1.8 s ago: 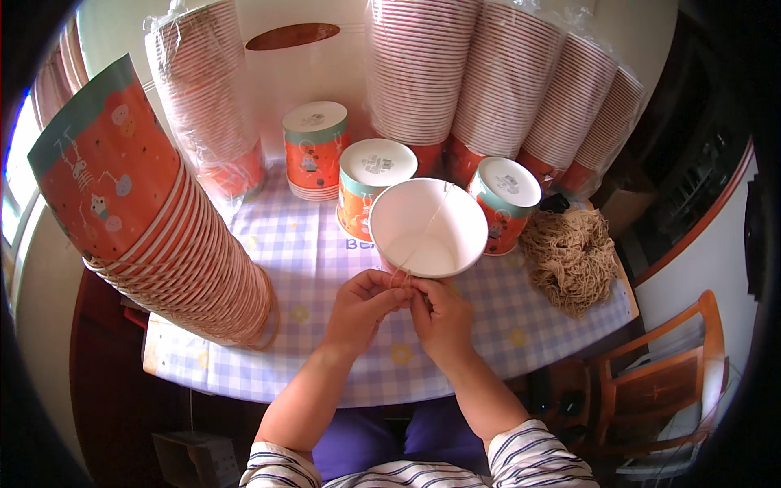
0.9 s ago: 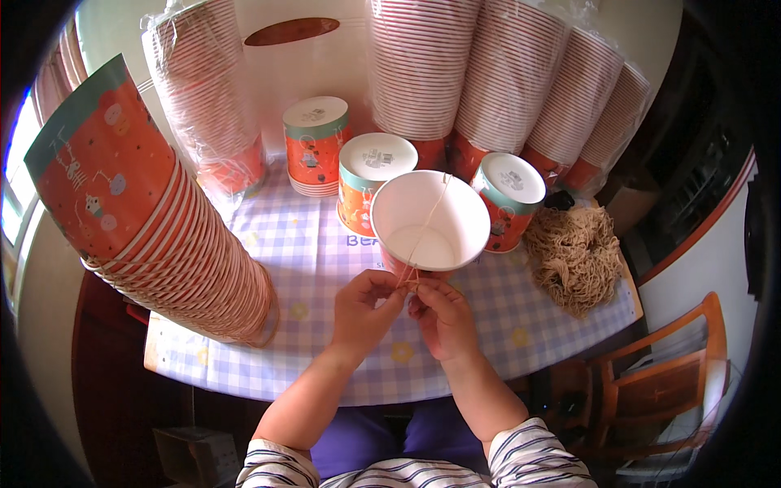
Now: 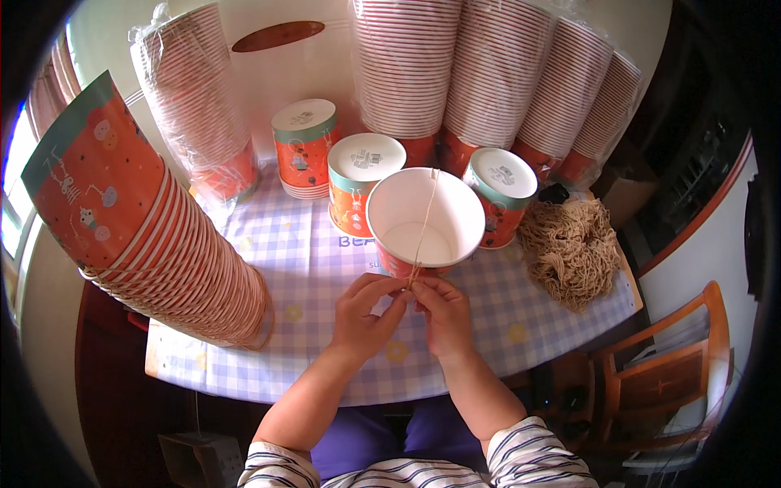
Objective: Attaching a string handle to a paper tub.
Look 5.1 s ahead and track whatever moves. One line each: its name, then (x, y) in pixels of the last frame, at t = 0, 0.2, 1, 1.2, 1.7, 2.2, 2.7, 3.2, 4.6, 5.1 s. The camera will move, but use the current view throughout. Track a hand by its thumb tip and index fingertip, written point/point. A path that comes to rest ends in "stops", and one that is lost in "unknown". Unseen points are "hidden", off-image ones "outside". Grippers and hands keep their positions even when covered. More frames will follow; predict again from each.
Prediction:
left hand: (404, 295)/(403, 280) (403, 294)/(402, 281) (391, 285)/(392, 284) (389, 283)/(390, 281) (408, 290)/(407, 272) (407, 289)/(406, 285) (420, 292)/(414, 274) (404, 287)/(404, 283) stops
right hand: (417, 284)/(409, 279) (417, 284)/(409, 281) (413, 282)/(411, 281) (415, 285)/(413, 282) stops

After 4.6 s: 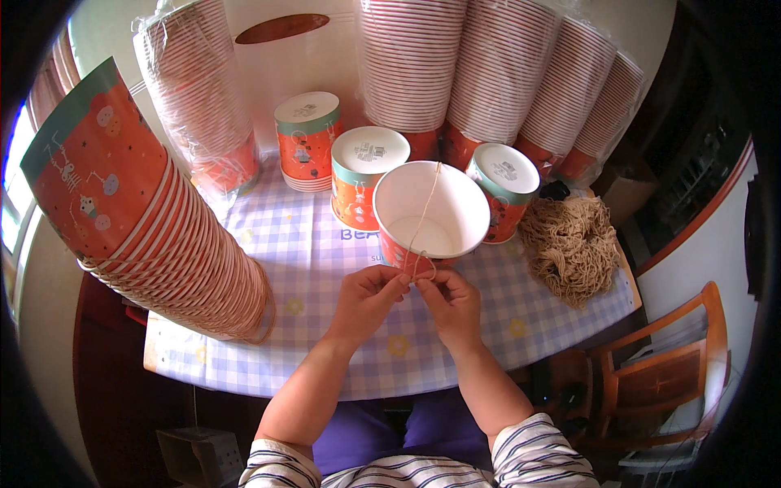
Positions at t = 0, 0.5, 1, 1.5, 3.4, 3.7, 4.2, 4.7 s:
left hand: (405, 277)/(409, 279) (405, 280)/(408, 281) (406, 283)/(409, 284) (403, 275)/(405, 267) (412, 280)/(411, 279) (392, 282)/(394, 279) (407, 281)/(405, 280) (399, 283)/(400, 284)
right hand: (421, 283)/(420, 278) (424, 280)/(422, 277) (425, 278)/(424, 276) (417, 284)/(417, 281) outside outside (438, 330)/(437, 320) (409, 290)/(407, 282)

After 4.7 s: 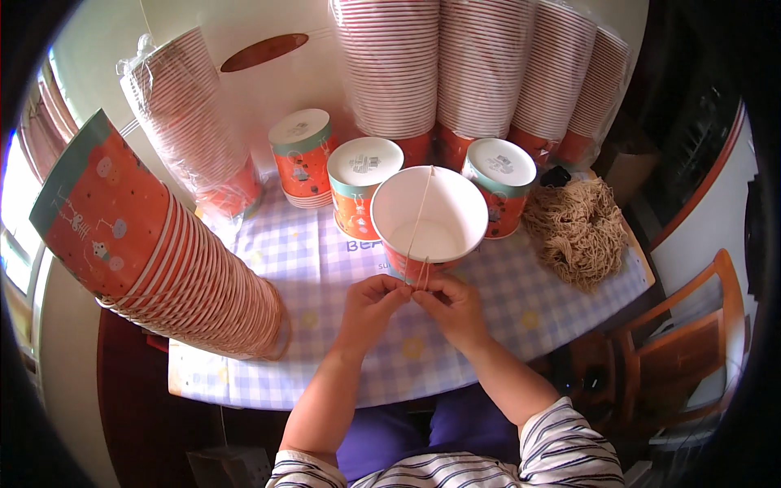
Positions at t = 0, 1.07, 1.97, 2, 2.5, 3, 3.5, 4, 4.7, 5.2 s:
piece of tan twine: (414, 232) (400, 233) (410, 237) (412, 237) (413, 233) (425, 227) (426, 230) (429, 227) (432, 224) (434, 236)
left hand: (404, 289)/(406, 290) (385, 290)/(385, 292) (403, 282)/(411, 283) (404, 281)/(412, 281) (392, 274)/(406, 274) (411, 278)/(418, 272) (417, 263)/(420, 268) (428, 260)/(429, 267) (402, 256)/(403, 255) (409, 264)/(413, 242)
right hand: (415, 295)/(413, 287) (429, 272)/(426, 274) (420, 289)/(415, 282) (420, 289)/(414, 282) (425, 285)/(417, 282) (421, 285)/(414, 279) (416, 293)/(412, 293) (415, 298)/(413, 299) (479, 257)/(474, 256) (466, 218)/(459, 216)

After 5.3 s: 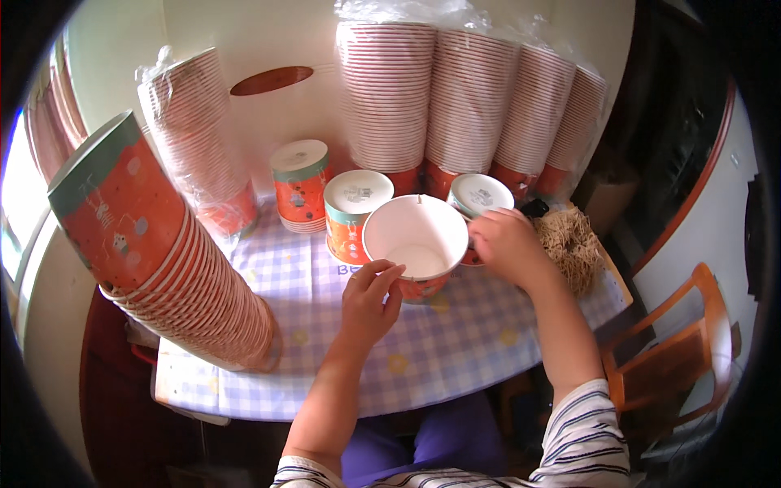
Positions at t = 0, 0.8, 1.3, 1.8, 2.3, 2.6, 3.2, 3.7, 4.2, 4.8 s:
orange paper tub with white interior: (415, 245) (417, 246) (418, 245) (415, 244) (418, 244) (427, 250) (424, 250) (424, 254) (400, 277) (385, 268)
left hand: (397, 284)/(401, 266) (408, 291)/(411, 274) (419, 289)/(420, 276) (418, 289)/(415, 280) (417, 291)/(417, 283) (423, 296)/(423, 288) (424, 300)/(425, 291) (410, 303)/(419, 285) (359, 266)/(359, 262) (435, 305)/(430, 286)
right hand: (478, 237)/(475, 236) (430, 307)/(438, 293) (421, 300)/(426, 295) (424, 296)/(420, 296) (422, 295)/(421, 296) (429, 300)/(429, 302) (429, 304)/(429, 304) (426, 311)/(425, 311) (476, 272)/(471, 271) (429, 296)/(429, 288)

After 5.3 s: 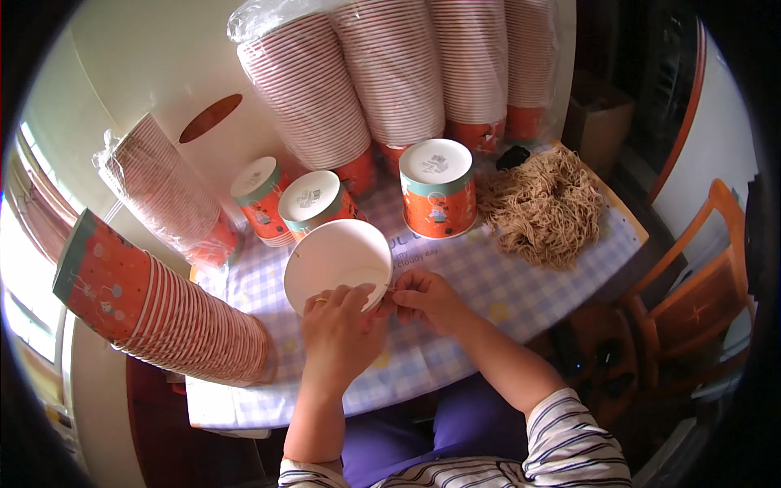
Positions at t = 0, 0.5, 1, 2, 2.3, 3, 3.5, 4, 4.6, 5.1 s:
orange paper tub with white interior: (339, 270) (343, 270) (340, 271) (387, 248) (381, 249) (352, 257) (349, 258) (353, 257) stops
left hand: (380, 310)/(373, 292) (392, 293)/(383, 291) (390, 295)/(382, 290) (341, 290)/(329, 267) (351, 286)/(348, 263) (378, 308)/(376, 291) (378, 298)/(370, 294) stops
right hand: (396, 293)/(395, 291) (392, 297)/(390, 295) (398, 291)/(398, 288) (449, 246)/(425, 238) (396, 309)/(392, 304) (392, 306)/(396, 297) stops

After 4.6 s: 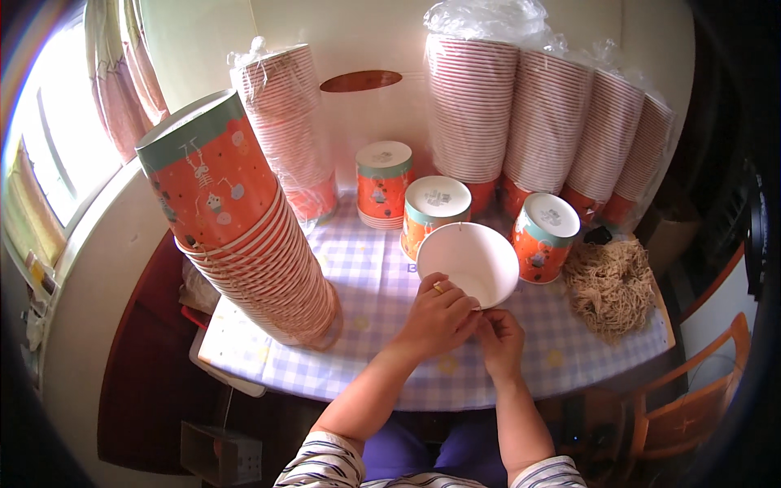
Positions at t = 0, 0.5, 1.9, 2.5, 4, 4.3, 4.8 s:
orange paper tub with white interior: (467, 266) (468, 266) (449, 271) (307, 27) (211, 162) (184, 165) (183, 166)
piece of tan twine: hidden hidden hidden (269, 33) (236, 235) (209, 235) (208, 238)
left hand: (474, 315)/(475, 306) (476, 314)/(474, 308) (406, 319)/(397, 287) (432, 294)/(434, 290) (437, 293)/(445, 295) stops
right hand: (478, 318)/(479, 318) (477, 318)/(478, 319) (500, 308)/(499, 302) (448, 37)/(436, 10) (262, 68)/(238, 69) (230, 108)/(209, 96) (208, 111)/(204, 97)

